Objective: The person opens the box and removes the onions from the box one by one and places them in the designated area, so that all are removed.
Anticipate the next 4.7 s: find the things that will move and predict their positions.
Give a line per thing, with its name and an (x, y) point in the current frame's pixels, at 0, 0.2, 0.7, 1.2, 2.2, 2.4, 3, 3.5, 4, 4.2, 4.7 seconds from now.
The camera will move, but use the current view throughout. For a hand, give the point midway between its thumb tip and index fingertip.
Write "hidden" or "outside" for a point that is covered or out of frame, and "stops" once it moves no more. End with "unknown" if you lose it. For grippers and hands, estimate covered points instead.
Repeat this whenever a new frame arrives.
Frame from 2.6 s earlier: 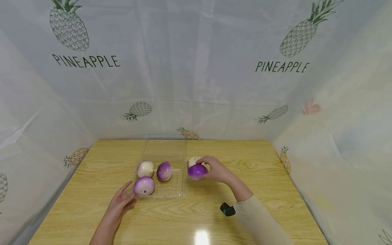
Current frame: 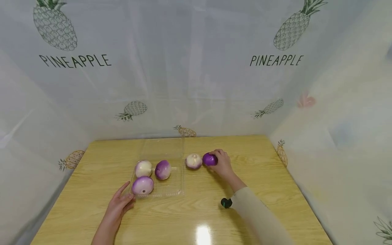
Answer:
right hand: (210, 162) (209, 162) (210, 162) (210, 162) (201, 158) (193, 160) (172, 170) (165, 171) stops

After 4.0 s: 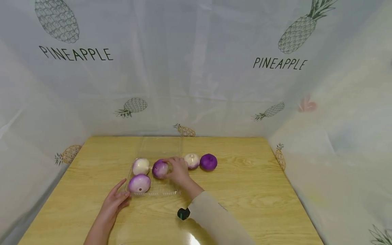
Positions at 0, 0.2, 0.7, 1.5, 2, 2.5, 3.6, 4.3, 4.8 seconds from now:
purple and white onion: (160, 169) (161, 170) (163, 171) (163, 169) (170, 163) (184, 157) (218, 155) (227, 154) (226, 159)
right hand: (162, 170) (162, 171) (163, 173) (164, 170) (171, 165) (187, 159) (220, 155) (225, 155) (226, 160)

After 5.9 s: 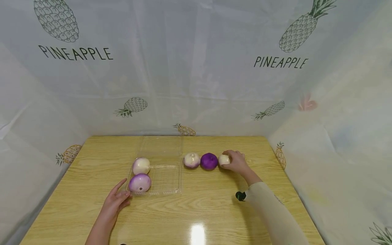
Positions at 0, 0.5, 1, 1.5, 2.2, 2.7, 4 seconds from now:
right hand: (223, 162) (223, 160) (223, 161) (223, 161) (209, 157) (186, 165) (143, 182)

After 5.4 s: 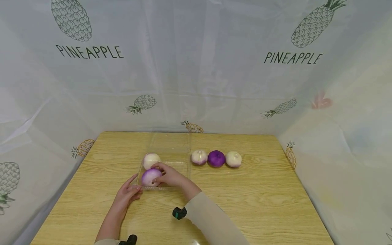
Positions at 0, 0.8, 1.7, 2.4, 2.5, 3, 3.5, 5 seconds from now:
large violet and white onion: (152, 178) (169, 172) (196, 163) (218, 158) (222, 157) (238, 155) (250, 156) (252, 159)
right hand: (150, 177) (167, 172) (196, 165) (218, 160) (222, 158) (238, 155) (251, 154) (256, 157)

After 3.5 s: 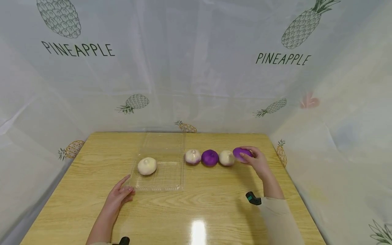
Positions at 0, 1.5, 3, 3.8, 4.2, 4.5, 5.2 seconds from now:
right hand: (243, 152) (248, 156) (246, 158) (244, 157) (243, 157) (246, 155) (228, 151)

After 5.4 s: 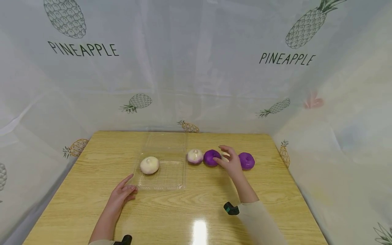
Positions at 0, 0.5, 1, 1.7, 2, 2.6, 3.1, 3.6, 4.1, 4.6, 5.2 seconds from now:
cream white onion: (149, 165) (149, 165) (149, 165) (149, 165) (149, 165) (149, 165) (149, 165) (150, 164) (154, 161) (162, 156) (180, 153)
right hand: (218, 154) (194, 160) (173, 161) (155, 164) (151, 164) (147, 164) (147, 164) (148, 164) (152, 160) (161, 155) (181, 152)

